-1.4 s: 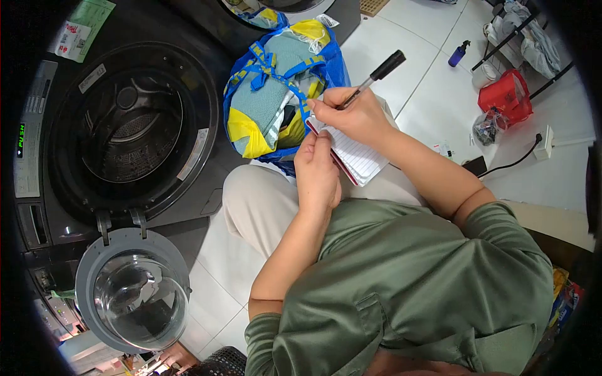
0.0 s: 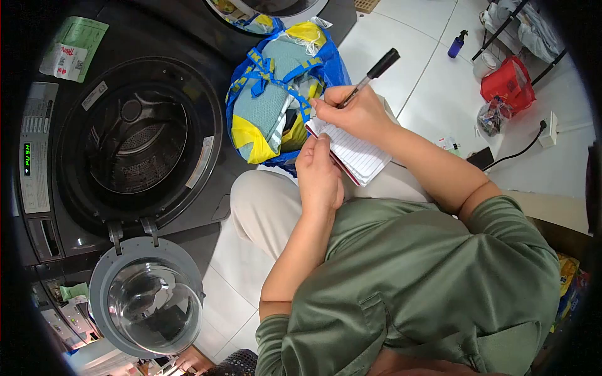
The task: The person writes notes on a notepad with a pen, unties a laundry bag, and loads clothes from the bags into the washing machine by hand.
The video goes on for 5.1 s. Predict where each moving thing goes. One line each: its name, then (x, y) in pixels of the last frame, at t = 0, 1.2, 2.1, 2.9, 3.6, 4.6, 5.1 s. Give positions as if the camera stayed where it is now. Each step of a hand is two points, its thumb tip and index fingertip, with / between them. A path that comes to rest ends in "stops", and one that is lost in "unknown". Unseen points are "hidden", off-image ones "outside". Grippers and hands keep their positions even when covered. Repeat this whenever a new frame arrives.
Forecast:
black pen: (368, 78) (366, 77) (463, 105) (458, 164) hidden hidden hidden
small lined notepad: (356, 153) (355, 153) (429, 151) (447, 172) hidden hidden hidden
left hand: (325, 136)/(333, 127) (324, 136)/(334, 127) (407, 145)/(404, 121) (268, 138)/(270, 134) (261, 86)/(251, 77) (268, 72)/(259, 69) (278, 72)/(273, 73)
right hand: (315, 105)/(348, 114) (317, 105)/(344, 112) (451, 137)/(442, 139) (450, 177)/(458, 177) (271, 79)/(268, 72) (254, 58)/(246, 53) (260, 59)/(259, 60)

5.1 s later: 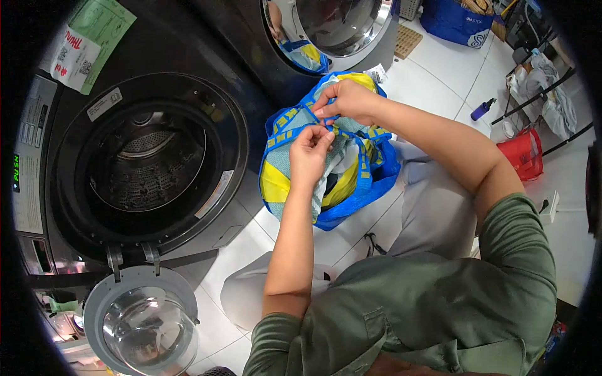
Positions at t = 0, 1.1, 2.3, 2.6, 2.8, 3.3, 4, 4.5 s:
left hand: (333, 134)/(326, 134) (316, 135)/(312, 127) (310, 130)/(304, 130) (313, 136)/(311, 140) (303, 134)/(302, 134) (318, 143)/(312, 136) (304, 139)/(302, 136) (301, 137)/(297, 136)
right hand: (317, 113)/(314, 113) (322, 137)/(318, 128) (315, 125)/(318, 126) (318, 127)/(320, 129) (313, 127)/(312, 128) (322, 139)/(320, 134) (317, 139)/(314, 133) (315, 128)/(312, 123)

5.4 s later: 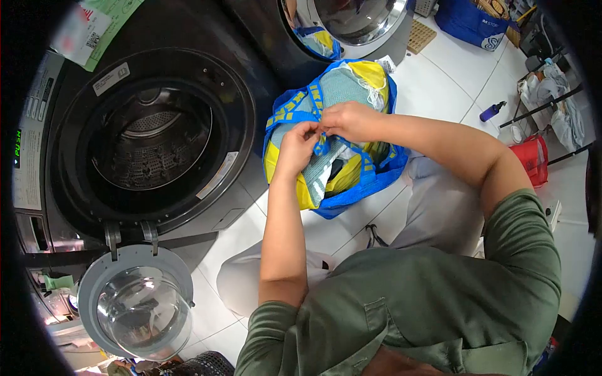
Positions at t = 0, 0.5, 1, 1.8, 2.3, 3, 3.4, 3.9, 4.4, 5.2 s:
left hand: (319, 132)/(320, 128) (325, 132)/(321, 125) (308, 121)/(305, 115) (316, 124)/(309, 110) (315, 126)/(311, 116) (322, 122)/(316, 113) (318, 121)/(315, 119) (312, 125)/(309, 121) (332, 127)/(320, 128) (326, 149)/(316, 123)
right hand: (330, 136)/(326, 128) (335, 130)/(331, 125) (324, 114)/(320, 108) (323, 116)/(324, 111) (324, 112)/(320, 106) (328, 109)/(329, 111) (323, 104)/(323, 106) (322, 113)/(319, 109) (332, 106)/(327, 95) (370, 189)/(369, 171)

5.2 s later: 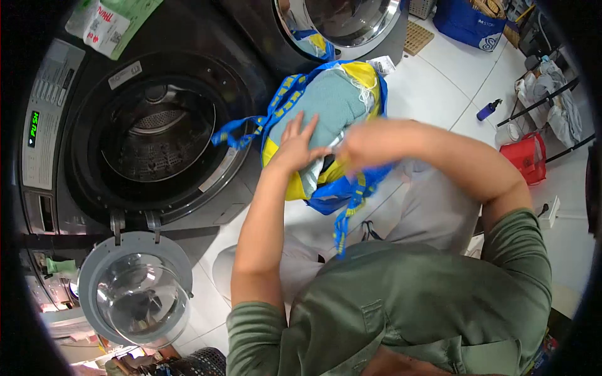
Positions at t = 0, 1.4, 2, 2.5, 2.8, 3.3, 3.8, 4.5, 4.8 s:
teal fringed blanket: (322, 113) (160, 145) (183, 142) stops
white patterned cloth: hidden (316, 120) (324, 62) (422, 63) (414, 118) stops
gray striped cloth: hidden hidden (322, 128) (342, 105) (339, 86) (436, 45) (387, 61) hidden hidden
small dark blue garment: hidden (312, 153) (312, 153) (312, 153) (312, 153) (312, 153) (312, 153) (312, 153) (296, 162)
left hand: (318, 141)/(309, 117) (122, 150)/(127, 141) (295, 160)/(295, 145) (334, 135)/(332, 121) (321, 70)/(318, 66) (326, 110)/(318, 92) (384, 43)/(381, 32) (257, 174)/(258, 169) (258, 191)/(258, 182)
right hand: (355, 174)/(355, 159) (348, 122)/(326, 111) outside (452, 34)/(454, 27) (391, 88)/(384, 56) (469, 46)/(464, 26) (377, 74)/(369, 48) (337, 119)/(320, 103) (310, 148)/(299, 144)

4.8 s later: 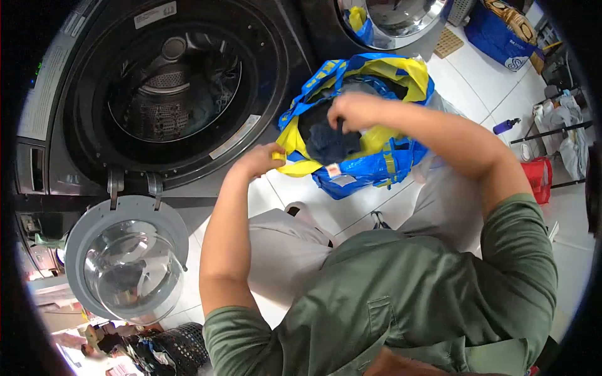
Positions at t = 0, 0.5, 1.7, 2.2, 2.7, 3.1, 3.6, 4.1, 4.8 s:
small dark blue garment: (331, 139) (283, 103) hidden hidden hidden hidden hidden hidden hidden
black gloves with white logo: (310, 118) (310, 118) (343, 97) (303, 119) (226, 152) (224, 154) (230, 164) (188, 107) (206, 151)
navy blue towel: hidden hidden hidden hidden (328, 132) (327, 130) (329, 126) (341, 109) (361, 101)
left hand: (280, 165)/(280, 155) (284, 111)/(277, 106) (349, 134)/(326, 100) (289, 122)/(286, 103) (204, 140)/(214, 133) (207, 149)/(213, 136) (203, 162)/(208, 145) (168, 119)/(175, 109) (182, 150)/(197, 125)
right hand: (346, 128)/(334, 122) (293, 92)/(274, 78) (348, 64)/(339, 58) (327, 73)/(319, 80) (339, 143)/(332, 125) (340, 146)/(332, 131) (344, 144)/(344, 139) (357, 82)/(344, 73) (374, 75)/(353, 67)

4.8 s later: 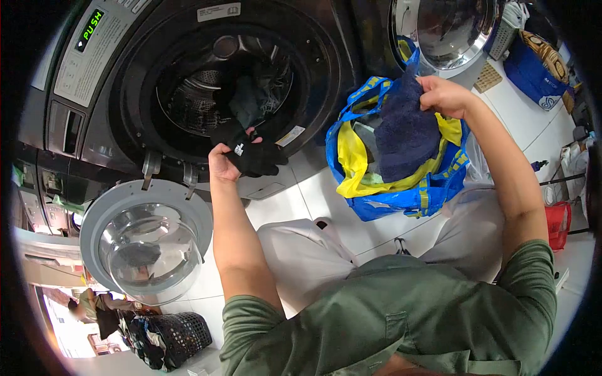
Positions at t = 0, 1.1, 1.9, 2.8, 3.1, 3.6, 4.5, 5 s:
navy blue towel: (406, 130) (398, 103) hidden hidden hidden hidden hidden hidden
small gray cloth: (367, 141) (367, 141) (360, 131) hidden hidden hidden hidden hidden
mint green cloth: hidden (391, 177) (391, 177) (382, 152) (325, 109) (238, 109) hidden hidden
pale blue cloth: hidden hidden hidden (423, 160) (423, 160) (330, 108) (239, 108) (239, 108)
large dark gray garment: hidden hidden hidden hidden hidden (394, 147) (348, 120) (360, 112)
left hand: (227, 147)/(244, 126) (273, 75)/(269, 66) (324, 136)/(317, 99) (356, 146)/(345, 117) (299, 91)/(302, 93) (322, 114)/(310, 95) (327, 97)/(328, 87) (313, 108)/(309, 89)
right hand: (422, 107)/(403, 97) (410, 85)/(397, 73) (376, 135)/(360, 130) (375, 135)/(368, 124) (381, 122)/(366, 91) (363, 109)/(346, 72) (355, 89)/(349, 61) (363, 55)/(348, 66)

